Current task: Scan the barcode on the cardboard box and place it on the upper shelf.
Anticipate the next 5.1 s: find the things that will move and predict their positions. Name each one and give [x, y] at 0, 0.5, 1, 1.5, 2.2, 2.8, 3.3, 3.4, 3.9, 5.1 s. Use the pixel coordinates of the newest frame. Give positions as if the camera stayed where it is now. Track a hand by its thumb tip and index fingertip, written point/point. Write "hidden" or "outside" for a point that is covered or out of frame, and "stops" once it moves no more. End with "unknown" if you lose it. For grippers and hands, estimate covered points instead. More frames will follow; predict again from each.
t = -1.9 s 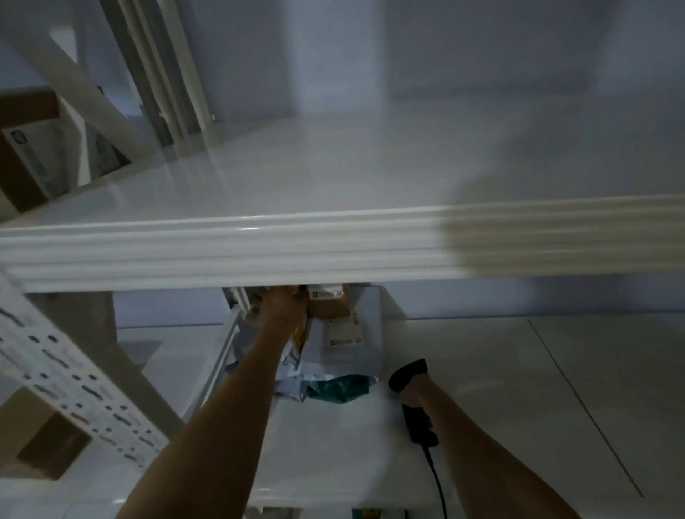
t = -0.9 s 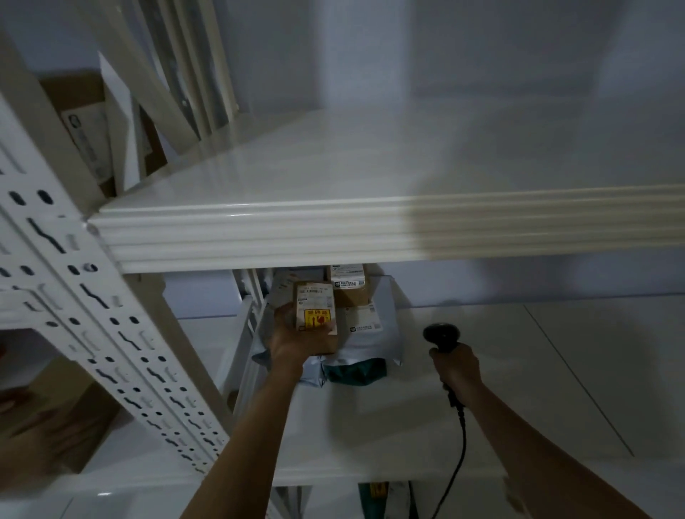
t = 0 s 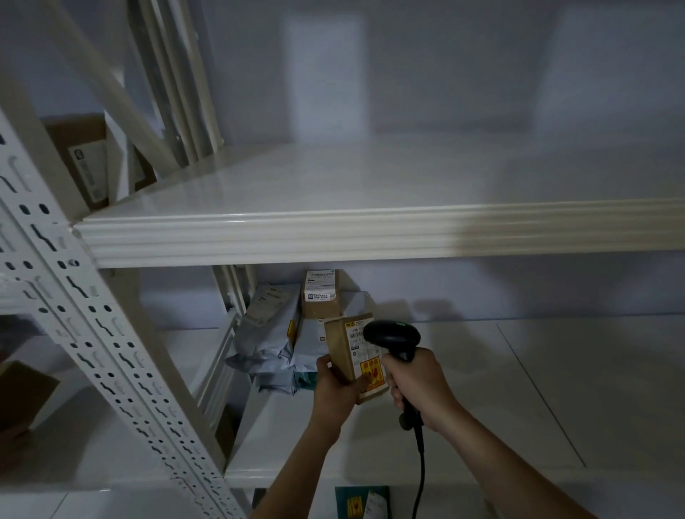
cardboard box with yellow stickers: [356, 355] [358, 358] [355, 357] [352, 357] [346, 359] [351, 366] [359, 360] [361, 356] [349, 347] [223, 101]
black corded barcode scanner: [401, 364] [407, 368] [406, 368] [405, 365] [416, 365] [414, 399] [367, 387] stops
left hand: [363, 381]/[341, 359] [364, 381]/[343, 358] [359, 379]/[341, 359] [357, 379]/[338, 358] [352, 382]/[334, 363] [361, 386]/[344, 372] [361, 361]/[331, 343] [359, 346]/[329, 327] [354, 355]/[330, 303] [197, 151]/outside
right hand: [386, 362]/[388, 377] [392, 368]/[394, 382] [392, 370]/[395, 386] [390, 367]/[395, 382] [395, 359]/[401, 368] [401, 410]/[414, 399] [406, 396]/[386, 335] [404, 405]/[378, 335] [359, 388]/[355, 313] [232, 147]/outside

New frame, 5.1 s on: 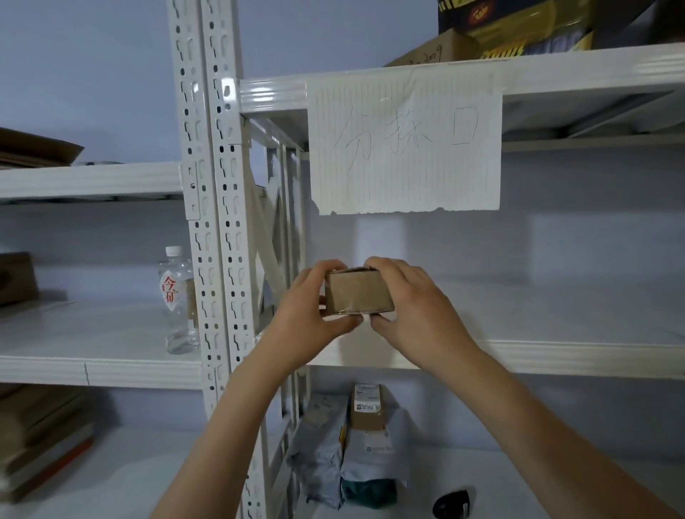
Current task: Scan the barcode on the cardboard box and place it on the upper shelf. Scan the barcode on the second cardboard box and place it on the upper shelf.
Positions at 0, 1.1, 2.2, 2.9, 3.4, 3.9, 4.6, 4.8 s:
cardboard box with yellow stickers: [359, 291] [309, 309] stops
cardboard box with white label: [367, 407] [367, 407] [367, 407] [367, 407] [371, 419] [375, 432] [396, 469] [397, 480]
left hand: [362, 317]/[348, 268] [300, 314]/[294, 285] [329, 365]/[334, 379] [330, 401]/[337, 409] unknown
right hand: [370, 314]/[365, 260] [299, 328]/[305, 289] [334, 364]/[337, 372] [364, 406]/[359, 412] unknown

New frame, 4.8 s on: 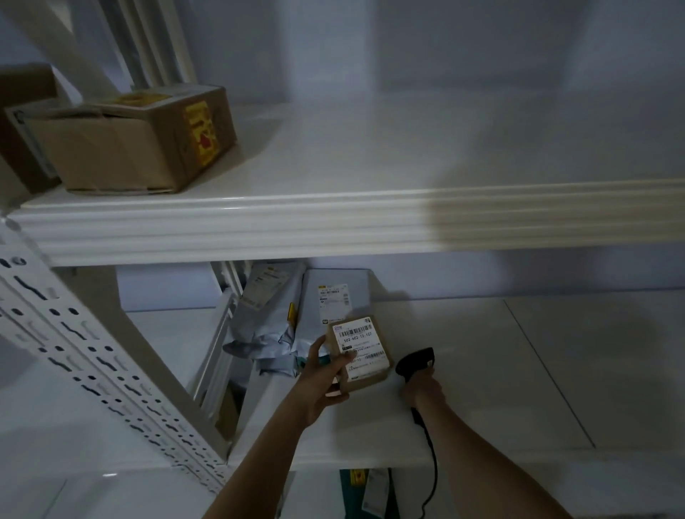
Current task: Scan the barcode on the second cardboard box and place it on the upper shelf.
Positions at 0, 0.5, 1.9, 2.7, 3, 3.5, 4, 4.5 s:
cardboard box with white label: [359, 352] [357, 359] [384, 427] [365, 417] [351, 397] [351, 379] [368, 385] [484, 397]
black corded barcode scanner: [417, 382] [428, 366] outside [470, 454] [441, 408] [425, 389] stops
left hand: [355, 356]/[338, 338] [355, 365]/[334, 344] [396, 460]/[359, 404] [365, 439]/[328, 406] [348, 409]/[318, 388] [343, 388]/[322, 374] [355, 380]/[338, 367] [480, 369]/[432, 352]
right hand: [404, 384]/[436, 366] [407, 359]/[415, 361] [438, 498]/outside [440, 440]/[443, 434] [421, 417]/[432, 402] [418, 403]/[437, 382] [413, 430]/[395, 365] [522, 476]/[528, 387]

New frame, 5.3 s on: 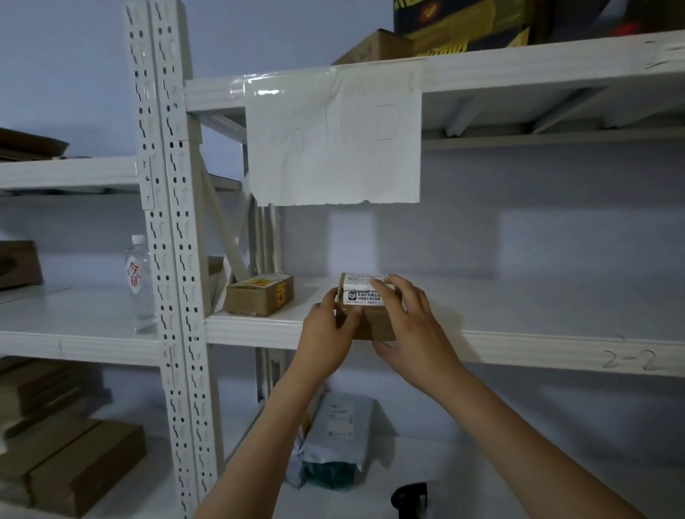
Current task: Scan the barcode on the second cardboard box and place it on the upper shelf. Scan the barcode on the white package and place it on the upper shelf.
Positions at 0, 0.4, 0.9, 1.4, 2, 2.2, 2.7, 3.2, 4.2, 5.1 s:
cardboard box with white label: [367, 306] [334, 288] [320, 292] stops
white plastic mailer package: [303, 433] [303, 433] [303, 433] [303, 433] [303, 433] [303, 433] [303, 433] [280, 417] [323, 427] [339, 456]
left hand: [360, 305]/[352, 288] [320, 290]/[315, 269] [308, 301]/[292, 264] [307, 301]/[298, 264] [303, 334]/[305, 340] [308, 370]/[307, 380] [281, 397]/[283, 396] [274, 419]/[267, 423] [327, 433]/[327, 428] [339, 472]/[332, 454]
right hand: [376, 340]/[375, 280] [335, 314]/[335, 263] [321, 314]/[322, 271] [321, 315]/[323, 272] [305, 332]/[308, 342] [317, 377]/[321, 391] [326, 407]/[328, 413] [303, 419]/[303, 420] [371, 425]/[371, 443] [405, 491]/[420, 493]

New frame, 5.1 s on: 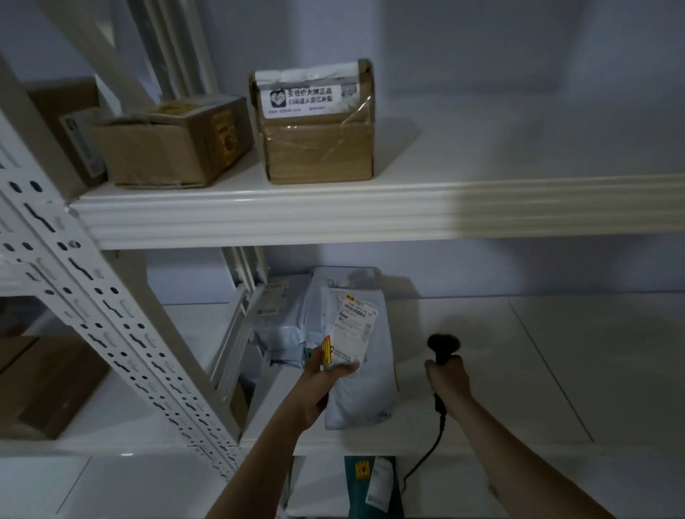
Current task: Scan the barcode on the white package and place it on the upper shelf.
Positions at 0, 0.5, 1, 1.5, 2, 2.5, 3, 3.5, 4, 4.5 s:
white plastic mailer package: [358, 355] [467, 429] outside hidden outside outside outside outside outside outside
black corded barcode scanner: [442, 368] [483, 357] [492, 413] [490, 430] [495, 423] [497, 417] [490, 412] [485, 408] [481, 404] [489, 388]
left hand: [358, 369]/[344, 346] [389, 381]/[373, 360] [425, 435]/[402, 392] [448, 451]/[426, 400] [469, 455]/[439, 400] [472, 445]/[438, 393] [469, 439]/[443, 391] [465, 443]/[448, 397] [458, 442]/[432, 393] [423, 412]/[395, 383]
right hand: [428, 365]/[441, 362] [470, 361]/[473, 371] [478, 422]/[478, 430] [482, 449]/[478, 456] [492, 448]/[495, 458] [501, 442]/[506, 454] [499, 442]/[501, 452] [497, 444]/[504, 457] [494, 440]/[499, 450] [492, 414]/[495, 409]

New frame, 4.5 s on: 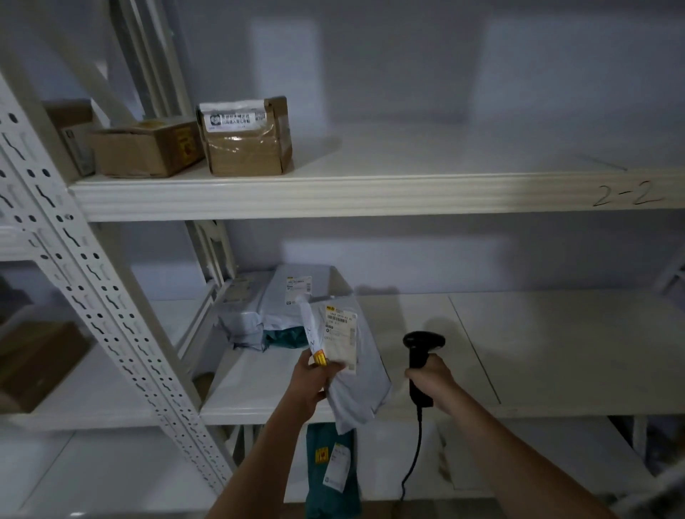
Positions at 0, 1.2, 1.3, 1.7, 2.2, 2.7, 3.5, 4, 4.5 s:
white plastic mailer package: [346, 360] [370, 350] [375, 352] [400, 361] [418, 408] [483, 236] [405, 110] [372, 135] [368, 139]
black corded barcode scanner: [421, 365] [413, 350] stops
left hand: [347, 367]/[330, 349] [352, 331]/[346, 332] [352, 327]/[351, 329] [358, 328]/[365, 340] [344, 440]/[363, 345] [412, 286]/[423, 158] [393, 140]/[388, 70] [375, 168]/[372, 121] [370, 161]/[368, 131]
right hand: [408, 374]/[412, 371] [420, 368]/[390, 327] [428, 374]/[393, 332] [439, 387]/[420, 335] [461, 438]/[447, 348] [531, 284]/[531, 156] [430, 146]/[423, 85] [374, 175]/[375, 124] [369, 171]/[376, 124]

